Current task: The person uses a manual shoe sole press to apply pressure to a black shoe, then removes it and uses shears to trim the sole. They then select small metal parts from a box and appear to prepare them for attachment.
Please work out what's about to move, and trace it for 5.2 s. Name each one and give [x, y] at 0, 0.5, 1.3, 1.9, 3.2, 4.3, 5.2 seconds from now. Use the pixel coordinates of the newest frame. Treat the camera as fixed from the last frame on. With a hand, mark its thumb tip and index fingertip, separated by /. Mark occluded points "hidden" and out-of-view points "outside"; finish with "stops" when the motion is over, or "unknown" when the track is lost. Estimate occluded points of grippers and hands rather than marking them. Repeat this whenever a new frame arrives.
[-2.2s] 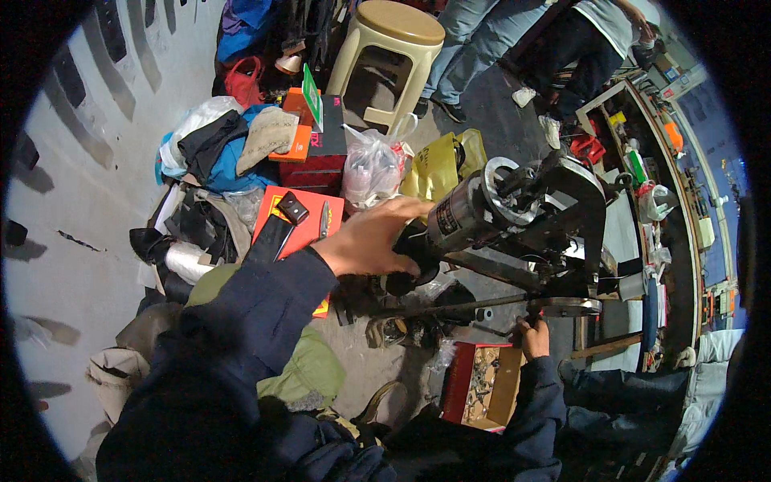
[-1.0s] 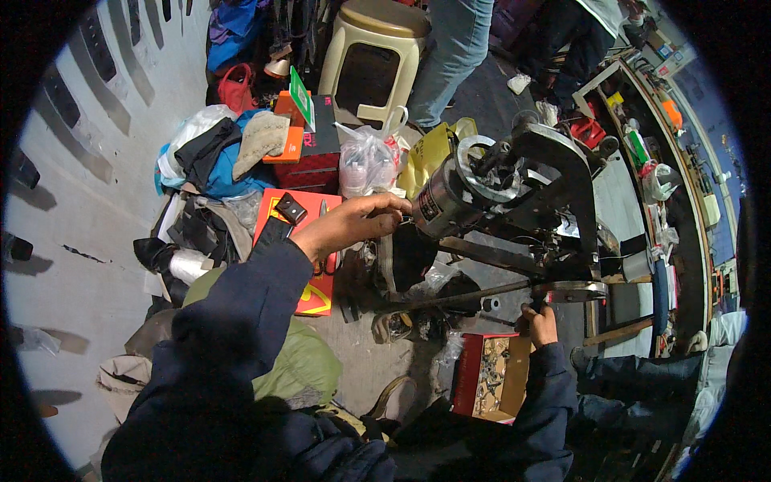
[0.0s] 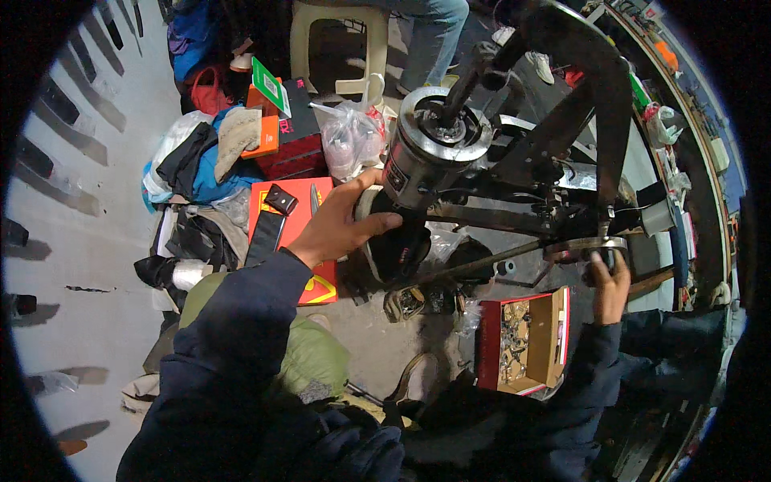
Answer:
black slip-on shoe with white sole: [393, 241] [393, 221] [395, 219] [393, 232] [391, 243] [398, 222] [396, 235]
left hand: [398, 224]/[398, 191] [400, 221]/[382, 157] [406, 231]/[400, 179] [400, 220]/[399, 183] [402, 232]/[411, 182] [409, 237]/[408, 166] [384, 206]/[402, 186]
right hand: [594, 259]/[597, 251] [570, 271]/[572, 264] [546, 272]/[548, 265] [569, 275]/[566, 270] [600, 255]/[603, 249] [547, 271]/[547, 269] [548, 271]/[550, 266]

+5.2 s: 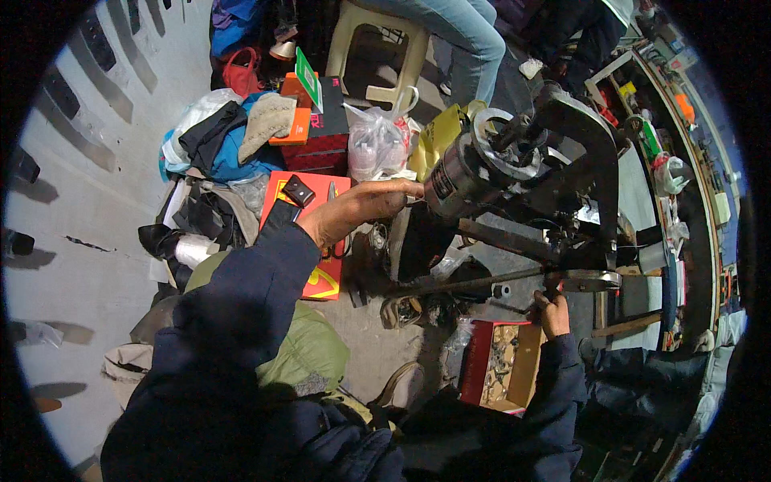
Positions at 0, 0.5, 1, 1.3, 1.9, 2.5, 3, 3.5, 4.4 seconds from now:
black slip-on shoe with white sole: [417, 241] [429, 218] [413, 248] [421, 223] [421, 234] [425, 224] [430, 221] [418, 244] [431, 232]
left hand: [411, 212]/[428, 196] [459, 238]/[443, 179] [432, 239]/[433, 197] [434, 248]/[420, 159] [433, 249]/[442, 188] [426, 242]/[422, 189] [459, 242]/[445, 193] [439, 243]/[431, 196] [440, 264]/[450, 193]
right hand: [542, 299]/[545, 295] [537, 297]/[538, 295] [605, 291]/[606, 287] [580, 297]/[582, 293] [538, 298]/[540, 298] [578, 301]/[582, 291] [539, 296]/[540, 301] [587, 291]/[592, 283] [541, 294]/[539, 297]

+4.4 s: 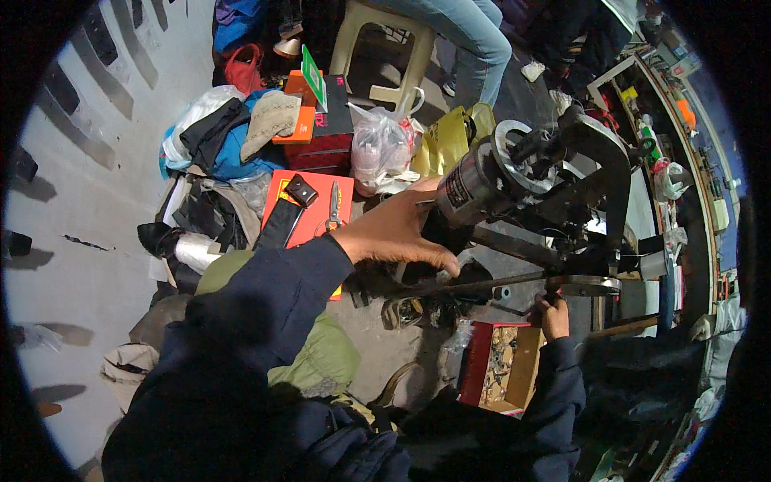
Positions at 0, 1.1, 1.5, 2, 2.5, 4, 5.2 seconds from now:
black slip-on shoe with white sole: [438, 236] [430, 244] [440, 234] [427, 251] [433, 240] [430, 242] [426, 241]
left hand: [447, 269]/[457, 197] [424, 211]/[441, 198] [461, 245]/[444, 182] [450, 249]/[444, 199] [451, 247]/[448, 196] [434, 241]/[435, 205] [427, 244]/[417, 206]
right hand: [541, 296]/[540, 300] [539, 297]/[538, 302] [541, 298]/[539, 299] [605, 294]/[608, 291] [540, 304]/[540, 304] [502, 253]/[512, 236] [360, 339]/[364, 326]

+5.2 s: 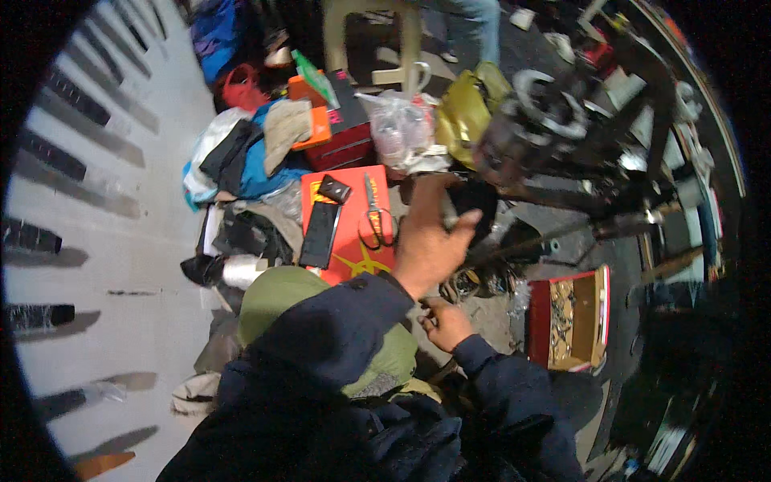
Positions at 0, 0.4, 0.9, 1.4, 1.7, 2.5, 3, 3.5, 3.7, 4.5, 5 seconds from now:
black slip-on shoe with white sole: [470, 211] [467, 192] [477, 200] [473, 210] [476, 209] [481, 210] [469, 208] [444, 213] [448, 220] [463, 218] [458, 214]
large black-handled shears: [375, 214] [372, 211] [409, 254] [481, 339] [515, 334] [473, 261] [530, 323] [516, 385] [524, 382] [530, 259] [511, 247]
left hand: [471, 214]/[453, 178] [479, 213]/[471, 190] [462, 210]/[467, 187] [450, 206]/[459, 196] [457, 195]/[466, 177] [457, 193]/[463, 188] [476, 221]/[459, 162] [447, 219]/[425, 156] [444, 204]/[424, 157] [432, 190]/[438, 149] [429, 186]/[435, 149]
right hand: [423, 321]/[424, 307] [384, 251]/[392, 239] [390, 278]/[407, 264] [467, 366]/[476, 350] [528, 322]/[490, 343] [502, 260]/[454, 293] [537, 313]/[499, 328] [506, 343]/[465, 359] [513, 338]/[470, 353] [501, 250]/[482, 284] [474, 244]/[475, 269]

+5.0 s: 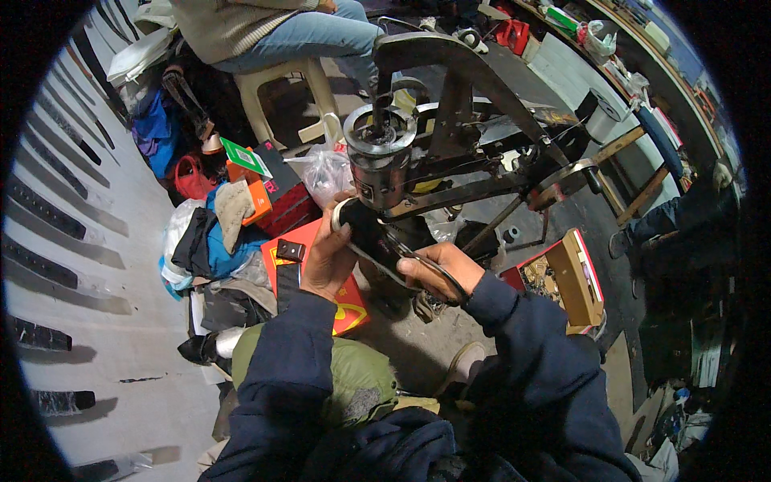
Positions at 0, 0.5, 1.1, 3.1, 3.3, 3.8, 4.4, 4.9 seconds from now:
black slip-on shoe with white sole: [383, 241] [377, 246] [369, 237] [359, 377] [360, 375] [358, 376] [362, 380] [375, 371]
large black-handled shears: [410, 257] [416, 268] [400, 251] [420, 317] [420, 314] [436, 324] [427, 323] [433, 339]
left hand: [346, 226]/[349, 192] [335, 222]/[340, 191] [335, 221]/[338, 190] [316, 276]/[349, 282] [319, 273]/[353, 280] [321, 273]/[346, 276] [331, 275]/[364, 285] [330, 297]/[356, 265]
right hand: [401, 262]/[417, 284] [413, 272]/[421, 303] [384, 250]/[405, 286] [415, 325]/[437, 343] [415, 325]/[438, 338] [434, 335]/[445, 348] [417, 342]/[438, 343] [429, 370]/[441, 341]

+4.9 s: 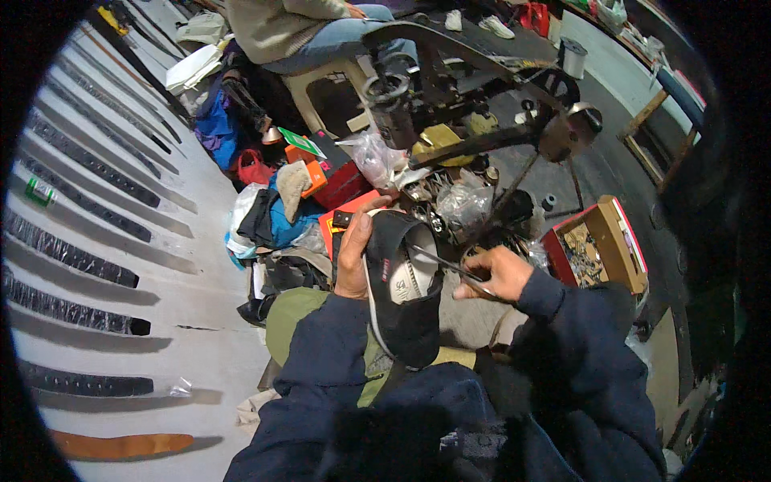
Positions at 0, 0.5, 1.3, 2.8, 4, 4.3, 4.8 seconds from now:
black slip-on shoe with white sole: [404, 289] [392, 261] [296, 38] outside hidden hidden hidden
large black-handled shears: [461, 272] [490, 278] [503, 271] [470, 264] [484, 291] [454, 291] [393, 235]
left hand: [364, 217]/[388, 200] [427, 313]/[345, 218] [307, 24]/[239, 19] outside [305, 249]/[299, 236] [319, 284]/[314, 272] [322, 281]/[319, 265]
right hand: [456, 298]/[471, 280] [484, 305]/[501, 292] [491, 288]/[502, 286] [465, 288]/[473, 294] [475, 303]/[495, 306] [451, 303]/[466, 299] [388, 250]/[399, 242]

